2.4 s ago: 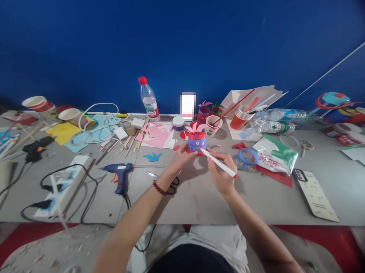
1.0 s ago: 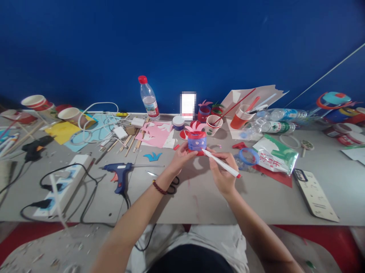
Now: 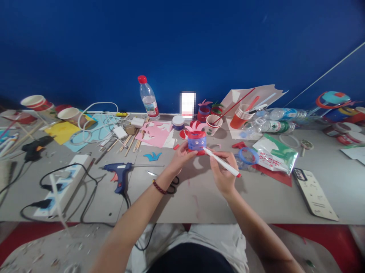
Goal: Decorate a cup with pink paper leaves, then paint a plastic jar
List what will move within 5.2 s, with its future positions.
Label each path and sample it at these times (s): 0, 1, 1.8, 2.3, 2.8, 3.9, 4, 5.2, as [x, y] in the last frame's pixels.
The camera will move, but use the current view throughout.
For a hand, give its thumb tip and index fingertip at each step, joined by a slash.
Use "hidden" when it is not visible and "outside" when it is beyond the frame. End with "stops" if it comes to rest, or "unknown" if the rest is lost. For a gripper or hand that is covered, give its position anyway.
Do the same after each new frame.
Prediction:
purple and red cup with pink leaves: [197, 142] [197, 142] [198, 144] [198, 145] [201, 150] [201, 155] stops
white marker with red end: [222, 162] [220, 162] [226, 161] [220, 155] [229, 157] [227, 159] [226, 159] [217, 158]
red marker cap: [177, 147] [177, 147] [177, 147] [177, 147] [177, 147] [177, 148] [178, 147] [193, 151]
left hand: [199, 151]/[198, 142] [200, 152]/[197, 141] [198, 153]/[199, 144] [197, 154]/[198, 143] [202, 162]/[198, 145] [179, 148]/[180, 150] [182, 146]/[182, 147] [200, 154]/[196, 153]
right hand: [211, 157]/[213, 155] [210, 158]/[212, 156] [216, 157]/[219, 153] [207, 157]/[216, 142] [219, 156]/[228, 143] [223, 157]/[223, 143] [224, 157]/[219, 144] [212, 157]/[212, 157]

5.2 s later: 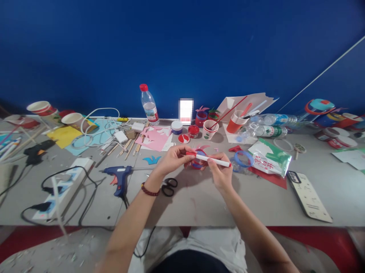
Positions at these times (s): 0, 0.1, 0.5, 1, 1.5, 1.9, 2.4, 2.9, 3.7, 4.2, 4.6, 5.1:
purple and red cup with pink leaves: [198, 160] [198, 160] [198, 160] [198, 160] [198, 160] [198, 160] [198, 160] [198, 160] [198, 160] [198, 160] [198, 159] [171, 118]
white marker with red end: [213, 161] [218, 164] [210, 218] [189, 240] [217, 208] [239, 181] [272, 142] [243, 112] [241, 121] stops
red marker cap: [190, 153] [193, 157] [184, 226] [178, 240] [217, 197] [245, 166] [283, 125] [253, 103] [247, 116] stops
left hand: [197, 157]/[193, 156] [199, 159]/[197, 158] [188, 227]/[184, 230] [185, 238]/[186, 242] [186, 237]/[195, 214] [210, 252]/[209, 217] [169, 204]/[175, 203] [166, 203]/[173, 202] [169, 206]/[175, 205] stops
right hand: [209, 159]/[209, 160] [215, 161]/[214, 163] [205, 230]/[202, 221] [190, 243]/[193, 241] [184, 243]/[189, 243] [201, 243]/[202, 250] [274, 139]/[282, 122] [249, 105]/[250, 100] [260, 106]/[255, 105] [200, 150]/[197, 144] [201, 149]/[198, 152] [172, 108]/[170, 109]

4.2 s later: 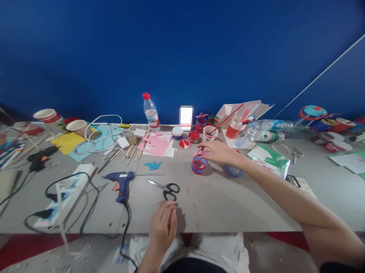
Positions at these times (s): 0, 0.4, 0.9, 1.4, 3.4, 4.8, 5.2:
purple and red cup with pink leaves: [200, 164] [200, 164] [173, 125] [169, 121] stops
clear plastic jar with blue rims: [236, 171] [236, 171] [236, 171] hidden [238, 163] [216, 169] [204, 182]
left hand: [171, 211]/[178, 210] [172, 212]/[178, 210] [171, 211]/[177, 210] [172, 211]/[177, 211] [174, 211]/[172, 199] [177, 203]/[174, 190] [198, 206]/[194, 160]
right hand: [201, 155]/[198, 149] [202, 154]/[199, 156] [173, 115]/[171, 116] [169, 112]/[168, 113] [252, 161]/[244, 164] [230, 162]/[227, 164] [216, 167]/[216, 170]

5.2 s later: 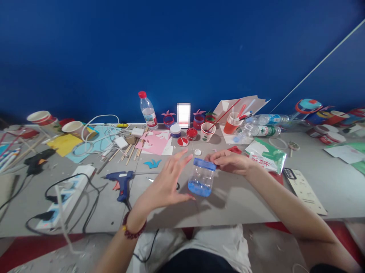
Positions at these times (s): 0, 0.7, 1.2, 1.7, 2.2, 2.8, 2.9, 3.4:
clear plastic jar with blue rims: [202, 177] [190, 163] [192, 164] [199, 158] [206, 151] [210, 149] [205, 149] [173, 146]
left hand: [197, 201]/[192, 157] [189, 168]/[185, 154] [190, 169]/[183, 155] [194, 175]/[182, 150] [185, 166]/[185, 162] [180, 165]/[186, 163] [180, 166]/[185, 164] [179, 168]/[177, 182]
right hand: [214, 163]/[214, 166] [209, 154]/[203, 142] [193, 169]/[199, 144] [195, 173]/[208, 146] [206, 161]/[219, 139] [209, 157]/[207, 144] [206, 158]/[204, 145] [175, 156]/[166, 145]

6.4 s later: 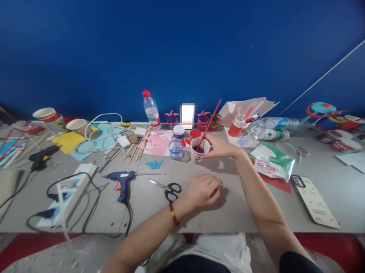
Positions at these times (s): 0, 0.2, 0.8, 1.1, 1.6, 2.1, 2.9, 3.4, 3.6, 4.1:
white paper cup of paint water: [200, 149] [195, 156] [194, 161] stops
red paintbrush: [209, 125] [209, 125] [209, 125] [201, 136] [202, 138] [198, 142] [200, 139] [199, 138] [198, 139] [197, 143]
left hand: [217, 188]/[220, 187] [218, 190]/[217, 189] [215, 185]/[214, 185] [215, 184]/[215, 183] [214, 182]/[215, 182] [211, 180]/[213, 179] stops
right hand: [200, 156]/[198, 141] [196, 165]/[192, 148] [199, 169]/[191, 150] [197, 143]/[197, 143] [197, 146]/[198, 152] [196, 149]/[194, 156] [195, 146]/[194, 153] [194, 149]/[197, 156] [194, 148]/[196, 154] [195, 152]/[193, 159]

